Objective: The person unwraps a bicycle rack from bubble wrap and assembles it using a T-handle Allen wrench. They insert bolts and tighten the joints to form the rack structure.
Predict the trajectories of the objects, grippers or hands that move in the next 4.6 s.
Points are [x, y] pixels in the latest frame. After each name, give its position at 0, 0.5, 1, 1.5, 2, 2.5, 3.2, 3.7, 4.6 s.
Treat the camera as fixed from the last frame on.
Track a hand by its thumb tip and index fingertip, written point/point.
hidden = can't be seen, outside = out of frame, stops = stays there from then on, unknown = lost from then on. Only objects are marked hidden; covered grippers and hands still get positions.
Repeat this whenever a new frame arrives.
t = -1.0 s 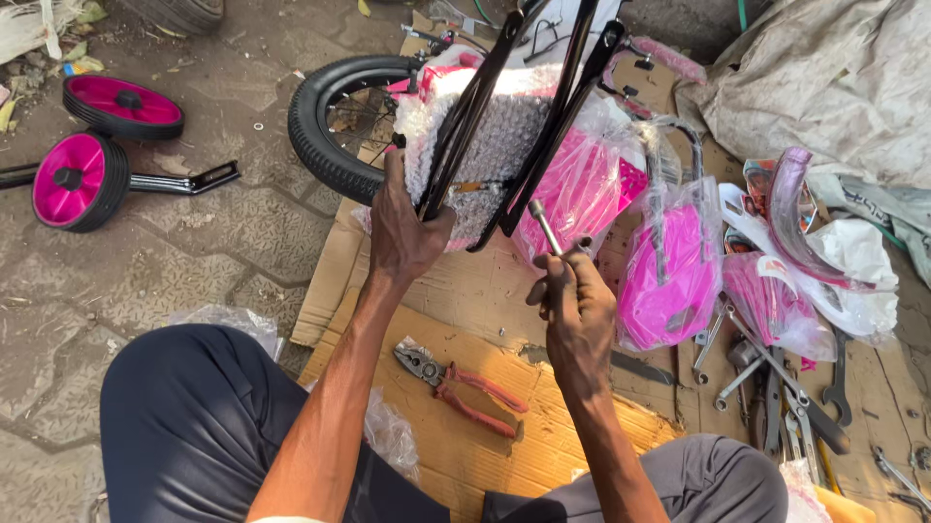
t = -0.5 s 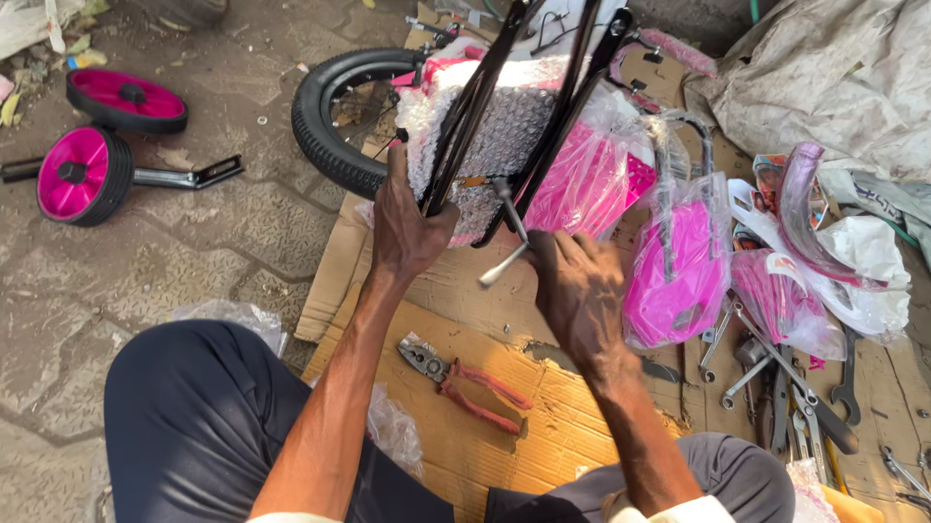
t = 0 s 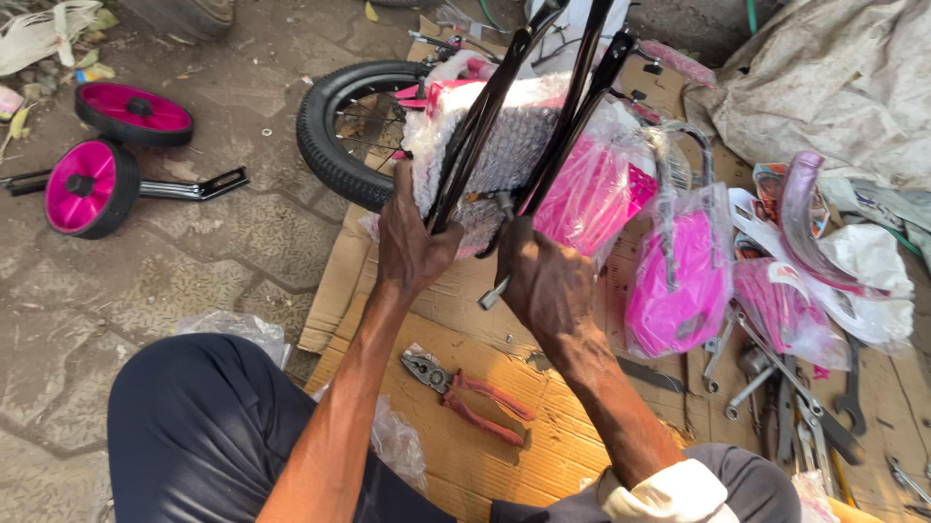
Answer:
metal T-handle socket wrench: [515, 259] [511, 245] [529, 248] [531, 234] [522, 265] [528, 263] [518, 264] [524, 260] [515, 262]
black metal bicycle rack with bubble wrap: [512, 138] [506, 140] [495, 152] [496, 150] [500, 148] [503, 154] stops
left hand: [450, 219]/[413, 159] [444, 217]/[412, 162] [446, 215]/[394, 157] [444, 221]/[390, 160] [443, 221]/[386, 164] [445, 229]/[394, 165] [446, 231]/[388, 175] [445, 228]/[392, 171] [444, 234]/[386, 182]
right hand: [505, 235]/[515, 239] [521, 227]/[507, 232] [524, 238]/[533, 251] [520, 213]/[513, 242] [523, 230]/[510, 246] [515, 234]/[532, 241] [518, 227]/[517, 248] [512, 243]/[527, 256] [518, 228]/[511, 252]

